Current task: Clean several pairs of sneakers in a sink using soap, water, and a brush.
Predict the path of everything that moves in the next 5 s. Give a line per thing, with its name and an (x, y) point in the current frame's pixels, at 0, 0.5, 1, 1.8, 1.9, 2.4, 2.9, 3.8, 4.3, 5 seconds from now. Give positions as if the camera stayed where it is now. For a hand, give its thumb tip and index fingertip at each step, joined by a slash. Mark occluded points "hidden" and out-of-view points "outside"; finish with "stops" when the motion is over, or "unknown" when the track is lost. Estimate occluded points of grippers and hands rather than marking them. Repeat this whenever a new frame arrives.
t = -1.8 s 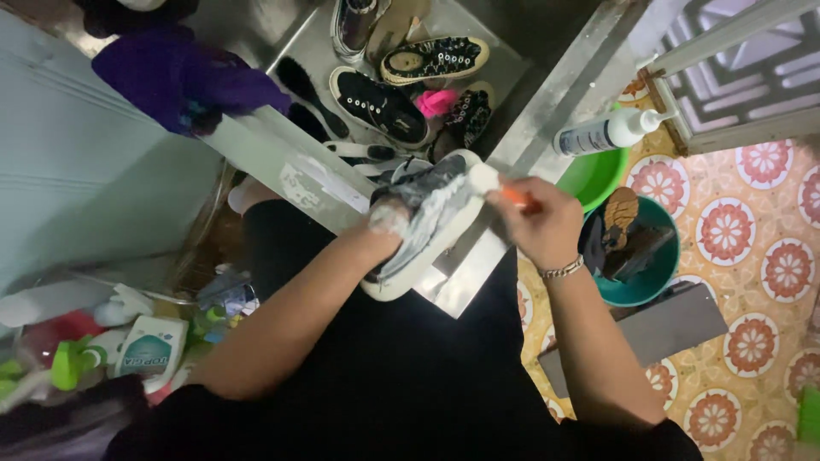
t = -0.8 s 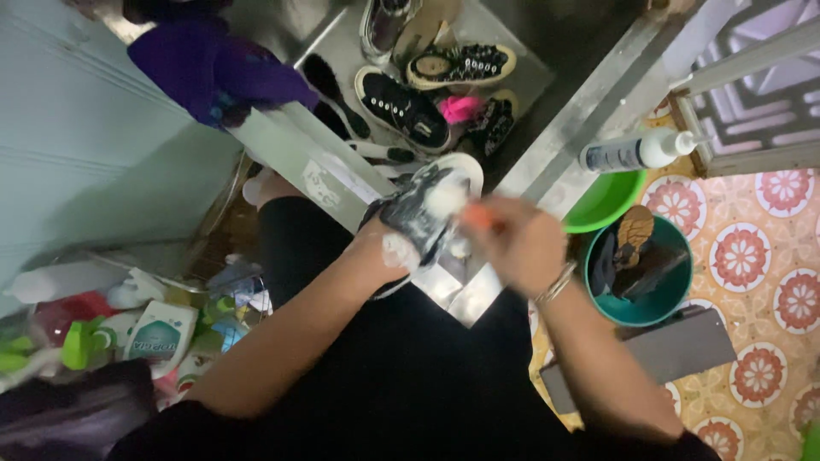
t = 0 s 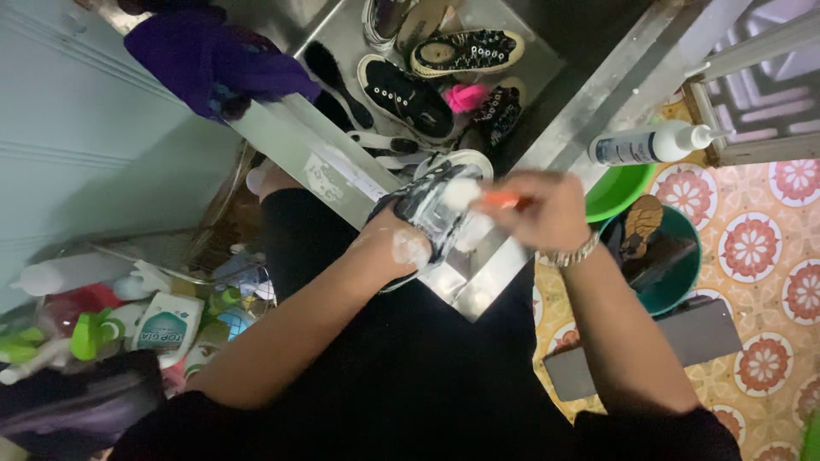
soapy black canvas sneaker with white sole: (433, 207) (439, 203) (437, 203) (445, 138) (409, 150) (353, 97) (366, 99) (497, 131) (453, 96) (465, 110)
orange-handled white scrub brush: (484, 196) (440, 239) (522, 194) (492, 182) (464, 183) (432, 178) (434, 170) (522, 185) (469, 202) (475, 207)
left hand: (442, 230)/(443, 204) (435, 243)/(445, 231) (418, 249)/(420, 245) (371, 144)/(388, 123) (374, 154)/(418, 149) (335, 131)/(373, 123) (346, 123)/(384, 116) (458, 149)/(476, 142) (428, 132)/(462, 127) (439, 137)/(468, 134)
right hand: (463, 229)/(468, 212) (451, 234)/(456, 218) (512, 201)/(526, 191) (463, 207)/(467, 187) (443, 212)/(449, 181) (446, 196)/(439, 190) (441, 181)/(444, 173) (507, 184)/(515, 188) (471, 211)/(480, 197) (473, 217)/(484, 209)

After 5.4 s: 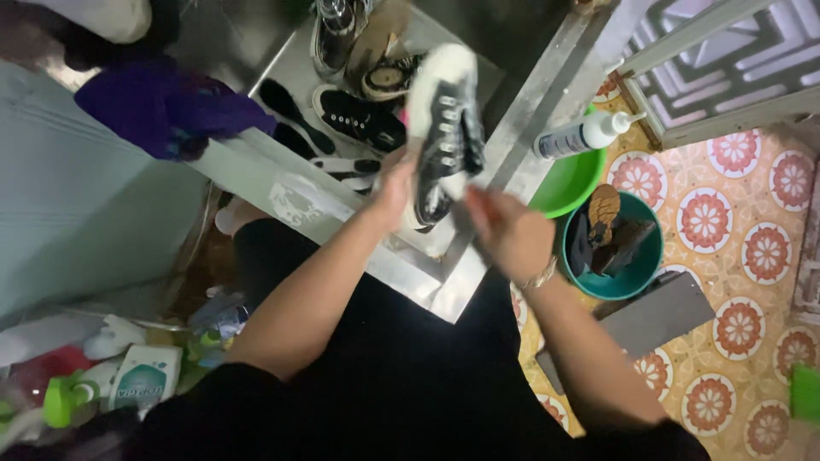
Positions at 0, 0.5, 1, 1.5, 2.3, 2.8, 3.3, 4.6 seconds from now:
soapy black canvas sneaker with white sole: (443, 133) (463, 147) (459, 152) (447, 122) (332, 101) (347, 113) (396, 172) (392, 183)
orange-handled white scrub brush: (466, 197) (474, 197) (462, 213) (444, 182) (426, 177) (518, 88) outside (467, 214)
left hand: (414, 141)/(438, 139) (435, 143)/(451, 147) (437, 147)/(449, 154) (406, 138)/(435, 142) (318, 109)/(349, 97) (309, 106)/(358, 97) (388, 217)/(347, 152) (424, 241)/(412, 199)
right hand: (465, 200)/(473, 190) (473, 201)/(478, 189) (458, 215)/(466, 203) (440, 179)/(449, 169) (432, 189)/(432, 175) (412, 199)/(417, 185) outside (470, 222)/(469, 202)

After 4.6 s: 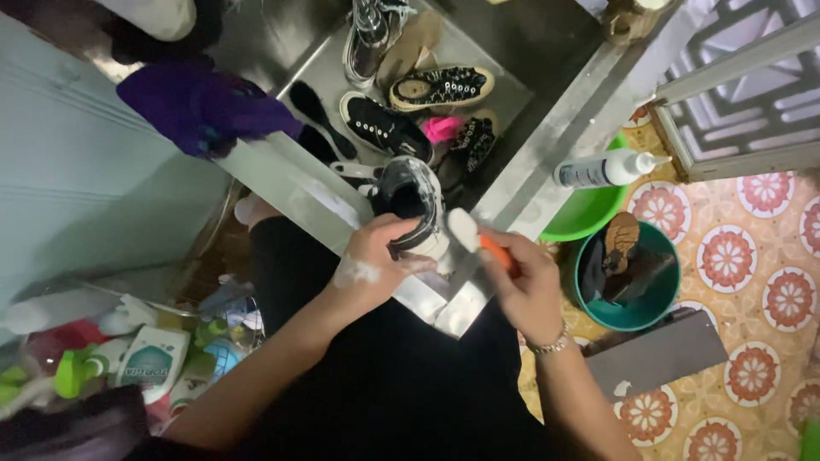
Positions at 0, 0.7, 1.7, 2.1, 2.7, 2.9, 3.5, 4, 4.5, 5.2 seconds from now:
soapy black canvas sneaker with white sole: (410, 205) (403, 209) (408, 201) (403, 205) (406, 204) (406, 197) (392, 230) (382, 218) (442, 231) (406, 263)
orange-handled white scrub brush: (482, 243) (468, 245) (433, 277) (462, 225) (462, 226) (440, 256) (456, 177) (488, 190) (533, 209) (500, 248)
left hand: (435, 265)/(428, 222) (436, 279)/(432, 254) (425, 282)/(429, 260) (423, 279)/(423, 252) (422, 283)/(426, 250) (422, 283)/(423, 253) (395, 307)/(387, 277) (392, 267)/(369, 239) (470, 271)/(461, 227) (475, 288)/(481, 242)
right hand: (484, 252)/(485, 232) (448, 263)/(460, 252) (438, 271)/(450, 259) (446, 253)/(456, 240) (444, 253)/(453, 235) (448, 261)/(450, 244) (469, 201)/(463, 184) (413, 201)/(407, 181) (544, 212)/(543, 208) (527, 226)/(538, 249)

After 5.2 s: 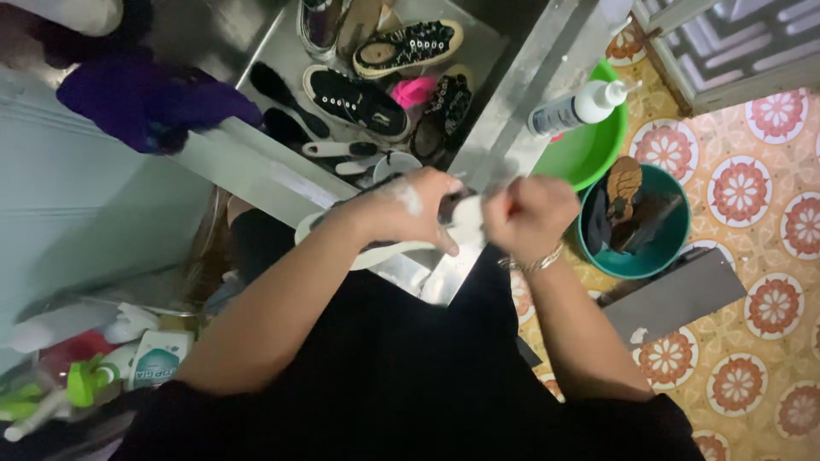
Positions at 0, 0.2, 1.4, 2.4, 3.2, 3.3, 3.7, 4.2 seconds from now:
soapy black canvas sneaker with white sole: (384, 241) (391, 239) (413, 218) (406, 225) (406, 220) (406, 221) (401, 221) (390, 229)
orange-handled white scrub brush: (477, 213) (468, 218) (494, 188) (471, 198) (480, 193) (461, 197) (453, 202) (425, 213)
left hand: (457, 257)/(459, 210) (448, 250)/(460, 210) (465, 177)/(469, 187) (459, 184)/(462, 190) (461, 173)/(465, 192) (461, 171)/(463, 190) stops
right hand: (502, 185)/(516, 208) (498, 186)/(509, 208) (510, 167)/(517, 187) (499, 169)/(503, 188) (503, 170)/(506, 194) (486, 171)/(489, 192) (480, 178)/(484, 196) (461, 183)/(468, 199)

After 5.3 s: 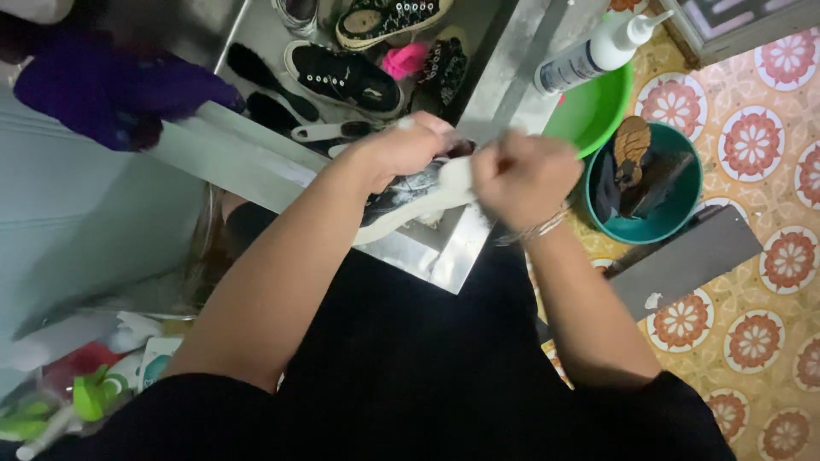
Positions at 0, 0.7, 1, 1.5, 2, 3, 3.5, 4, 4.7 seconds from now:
soapy black canvas sneaker with white sole: (407, 200) (412, 200) (411, 205) (387, 206) (392, 208) (382, 204) (376, 194) (390, 200) (378, 164)
orange-handled white scrub brush: (466, 173) (499, 158) (486, 164) (463, 195) (494, 166) (486, 180) (472, 198) (477, 186) (479, 225)
left hand: (460, 135)/(466, 159) (469, 158)/(471, 159) (467, 161)/(471, 159) (456, 172)/(466, 166) (463, 177)/(463, 171) (460, 184)/(464, 175) (459, 189)/(468, 173) (423, 262)/(415, 259) (392, 254)/(388, 254)
right hand: (495, 140)/(503, 160) (517, 135)/(524, 155) (507, 140)/(515, 159) (497, 149)/(511, 174) (510, 137)/(519, 156) (502, 150)/(511, 167) (497, 157)/(506, 176) (464, 209)/(472, 187) (438, 213)/(448, 185)

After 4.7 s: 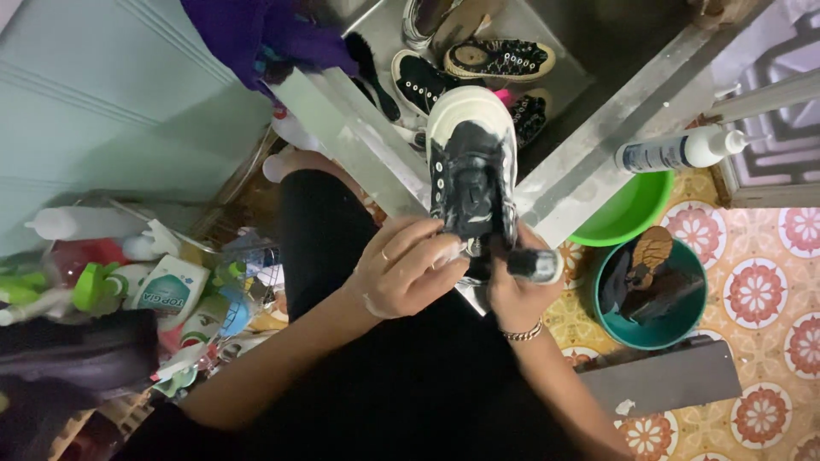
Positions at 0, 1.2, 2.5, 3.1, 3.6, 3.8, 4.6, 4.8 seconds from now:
soapy black canvas sneaker with white sole: (471, 179) (441, 184) (305, 2) outside (361, 0) (359, 4) (470, 93) (498, 100)
orange-handled white scrub brush: (529, 265) (526, 218) hidden hidden hidden hidden hidden hidden
black long-handled shoe brush: (369, 72) (369, 72) (369, 72) (420, 122) (476, 176) (451, 190) (488, 130) (502, 130)
left hand: (463, 258)/(463, 256) (405, 181)/(413, 146) (312, 52)/(353, 37) (317, 34)/(377, 16) (347, 31)/(374, 13) (344, 34)/(367, 10) (443, 115)/(478, 117) (460, 114)/(491, 121)
right hand: (496, 241)/(515, 221) (474, 223)/(480, 215) (363, 121)/(361, 111) (389, 112)/(388, 98) (495, 181)/(490, 179) (463, 191)/(464, 191) (505, 161)/(508, 147) (501, 148)/(504, 145)

